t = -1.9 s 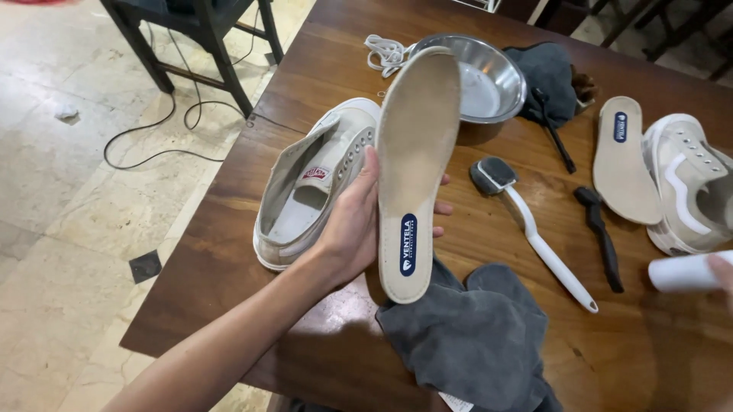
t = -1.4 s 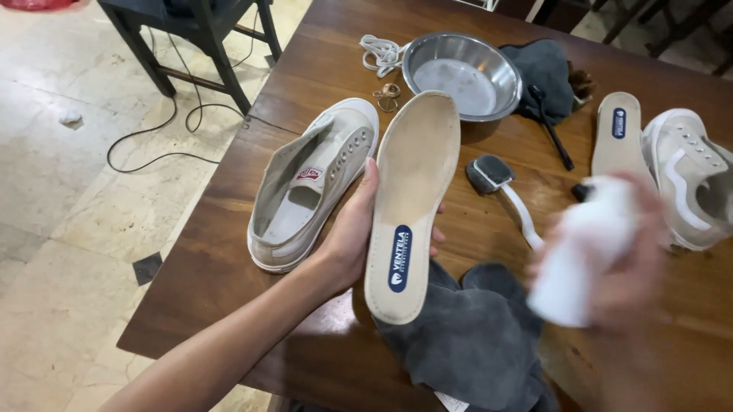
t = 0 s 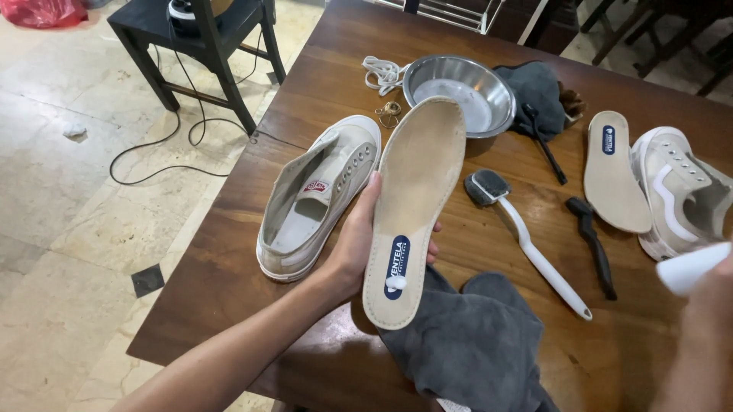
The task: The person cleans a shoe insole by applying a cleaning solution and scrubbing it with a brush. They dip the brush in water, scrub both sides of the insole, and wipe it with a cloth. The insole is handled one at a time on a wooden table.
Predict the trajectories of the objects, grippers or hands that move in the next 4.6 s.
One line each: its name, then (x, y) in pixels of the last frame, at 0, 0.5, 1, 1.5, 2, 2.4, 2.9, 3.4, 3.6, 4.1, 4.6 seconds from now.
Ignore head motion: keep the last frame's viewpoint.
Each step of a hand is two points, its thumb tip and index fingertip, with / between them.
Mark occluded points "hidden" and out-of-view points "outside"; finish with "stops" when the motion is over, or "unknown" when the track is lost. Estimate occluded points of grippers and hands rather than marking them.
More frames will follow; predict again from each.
beige insole with blue logo: (410, 206) (420, 201) (421, 171) (406, 201) (404, 217) (410, 222) (411, 226) stops
white-handled scrub brush: (527, 243) (527, 243) (527, 243) (531, 232) (538, 247) (539, 234) (507, 239) (557, 246) (536, 246) (525, 111) (528, 100)
left hand: (371, 169)/(438, 214) (380, 171)/(444, 192) (385, 177)/(422, 166) (454, 237)/(427, 160) (435, 253)/(421, 227) (450, 245)/(423, 224) (442, 251)/(417, 228) (442, 244)/(417, 221) (444, 247)/(419, 225) (433, 250)/(415, 201) (431, 248)/(416, 198)

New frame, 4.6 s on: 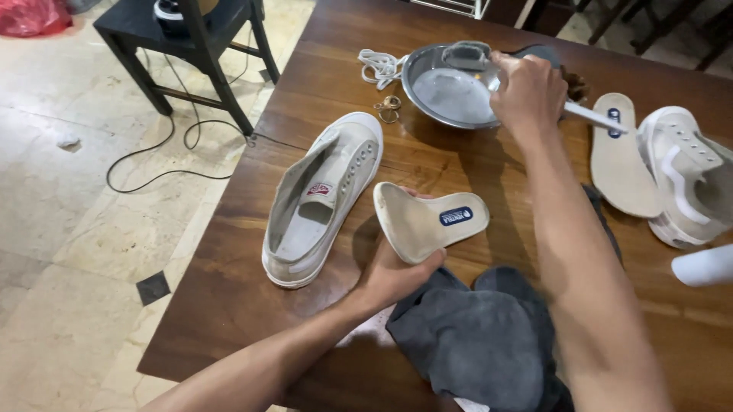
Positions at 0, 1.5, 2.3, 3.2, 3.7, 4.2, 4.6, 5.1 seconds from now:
white-handled scrub brush: (533, 92) (574, 240) (550, 240) (572, 220) (574, 212) (559, 232) (558, 225) (607, 209)
left hand: (442, 250)/(424, 199) (442, 256)/(418, 220) (436, 254)/(414, 209) (438, 254)/(419, 208) (442, 260)/(417, 226) (440, 253)/(419, 205) (441, 257)/(420, 211) (445, 253)/(419, 202)
right hand: (509, 84)/(494, 59) (537, 235)/(514, 213) (522, 234)/(510, 215) (515, 233)/(511, 216) (515, 220)/(511, 213) (505, 240)/(502, 233) (505, 234)/(505, 232) (529, 213)/(532, 217)

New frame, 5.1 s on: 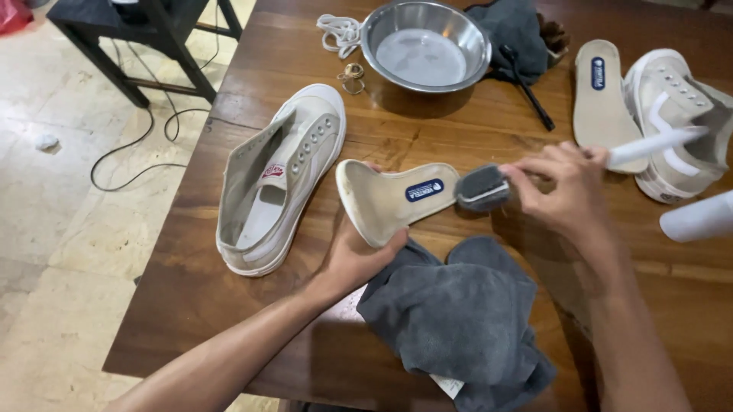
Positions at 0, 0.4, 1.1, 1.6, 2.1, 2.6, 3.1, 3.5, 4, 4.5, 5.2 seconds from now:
white-handled scrub brush: (578, 164) (562, 183) (538, 185) (509, 195) (556, 189) (501, 219) (539, 182) (534, 192) (529, 226) (530, 219) (536, 223)
left hand: (407, 225)/(377, 173) (412, 226)/(381, 185) (412, 235)/(383, 202) (417, 225)/(389, 188) (417, 232)/(388, 193) (420, 235)/(391, 198) (415, 234)/(391, 202) (418, 233)/(392, 207) (425, 228)/(395, 202) (414, 233)/(387, 201) (422, 231)/(384, 182)
right hand: (498, 175)/(502, 179) (488, 177)/(492, 181) (481, 168)/(499, 198) (465, 172)/(484, 206) (495, 157)/(504, 190) (451, 174)/(463, 206) (480, 169)/(492, 193) (462, 180)/(475, 193) (466, 217)/(471, 192) (476, 216)/(453, 202) (481, 211)/(454, 192)

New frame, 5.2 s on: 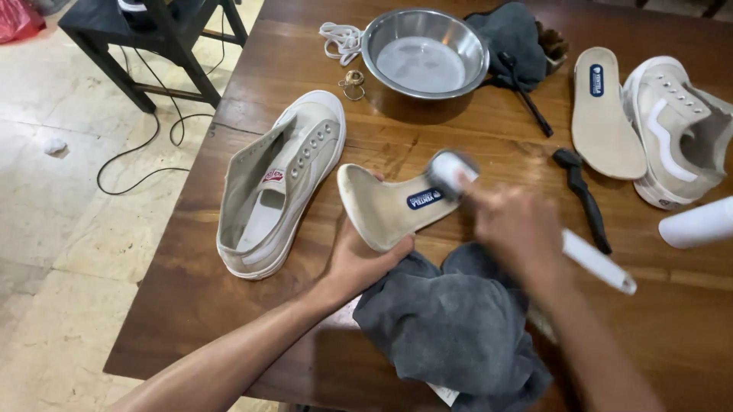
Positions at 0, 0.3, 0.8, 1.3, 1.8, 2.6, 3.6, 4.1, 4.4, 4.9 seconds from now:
beige insole with blue logo: (393, 209) (395, 210) (395, 209) (396, 210) (393, 208) (407, 204) (423, 207) (442, 192) (434, 191) (433, 198)
white-handled scrub brush: (531, 224) (519, 218) (496, 246) (543, 234) (494, 241) (540, 222) (552, 215) (533, 235) (526, 237) (499, 241)
left hand: (417, 232)/(380, 184) (416, 238)/(380, 185) (404, 241)/(375, 180) (412, 235)/(382, 183) (401, 242)/(361, 177) (404, 250)/(370, 172) (414, 255)/(382, 191) (415, 249)/(393, 197) (409, 236)/(393, 190) (391, 234)/(393, 197)
right hand: (476, 213)/(450, 194) (465, 205)/(444, 195) (457, 235)/(430, 221) (482, 223)/(459, 205) (455, 232)/(433, 214) (486, 211)/(459, 197) (494, 209)/(473, 200) (492, 212)/(460, 185) (487, 224)/(451, 195) (471, 226)/(436, 210)

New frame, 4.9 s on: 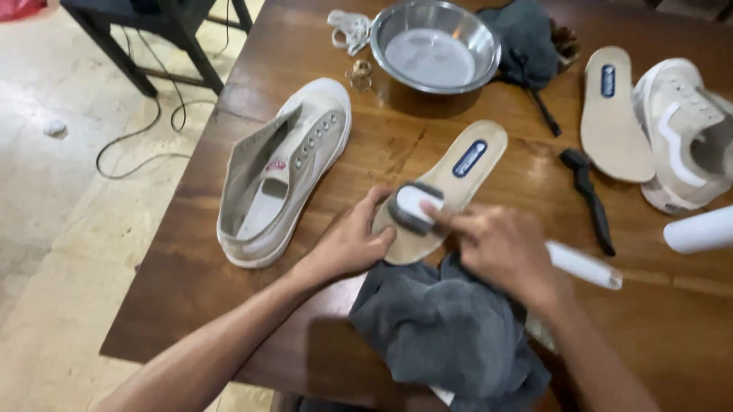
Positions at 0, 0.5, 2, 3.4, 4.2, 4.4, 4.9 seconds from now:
beige insole with blue logo: (440, 192) (439, 198) (442, 189) (443, 190) (434, 197) (426, 210) (426, 210)
white-handled scrub brush: (505, 238) (560, 202) (549, 140) (497, 176) (575, 136) (510, 162) (569, 111)
left hand: (396, 227)/(399, 189) (394, 224)/(396, 189) (384, 223)/(395, 193) (391, 223)/(402, 188) (385, 230)/(391, 203) (396, 225)/(391, 214) (395, 229)/(391, 223)
right hand: (478, 222)/(442, 204) (499, 197)/(482, 185) (471, 190)/(480, 184) (438, 223)/(458, 200) (489, 134)/(514, 143) (436, 170)/(456, 171) (512, 94)/(529, 123)

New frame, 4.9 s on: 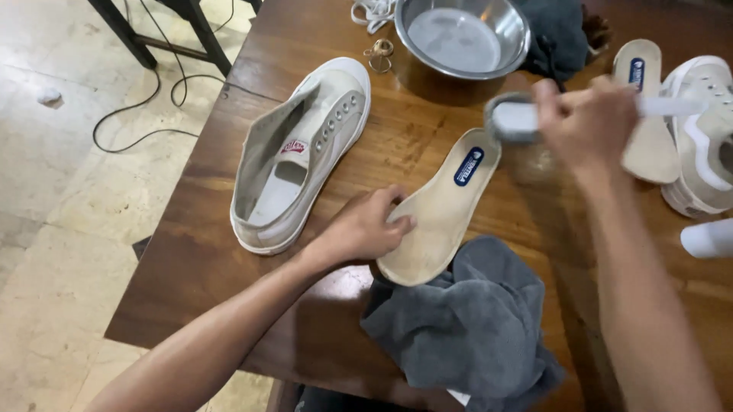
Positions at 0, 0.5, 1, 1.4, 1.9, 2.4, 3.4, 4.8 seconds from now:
beige insole with blue logo: (443, 207) (439, 212) (435, 207) (434, 209) (425, 223) (424, 220) (426, 219) (423, 225)
white-handled scrub brush: (596, 112) (549, 132) (580, 119) (565, 129) (539, 154) (544, 196) (571, 163) (559, 153)
left hand: (411, 225)/(405, 219) (409, 219)/(403, 213) (408, 224)/(404, 202) (407, 224)/(401, 208) (417, 227)/(406, 192) (415, 220)/(420, 185) (416, 226)/(419, 189) (416, 229)/(416, 192)
right hand: (537, 91)/(552, 122) (512, 104)/(524, 142) (530, 112)/(544, 130) (513, 118)/(526, 143) (462, 172)/(486, 168) (439, 223)/(428, 174) (455, 166)/(452, 123) (443, 176)/(436, 143)

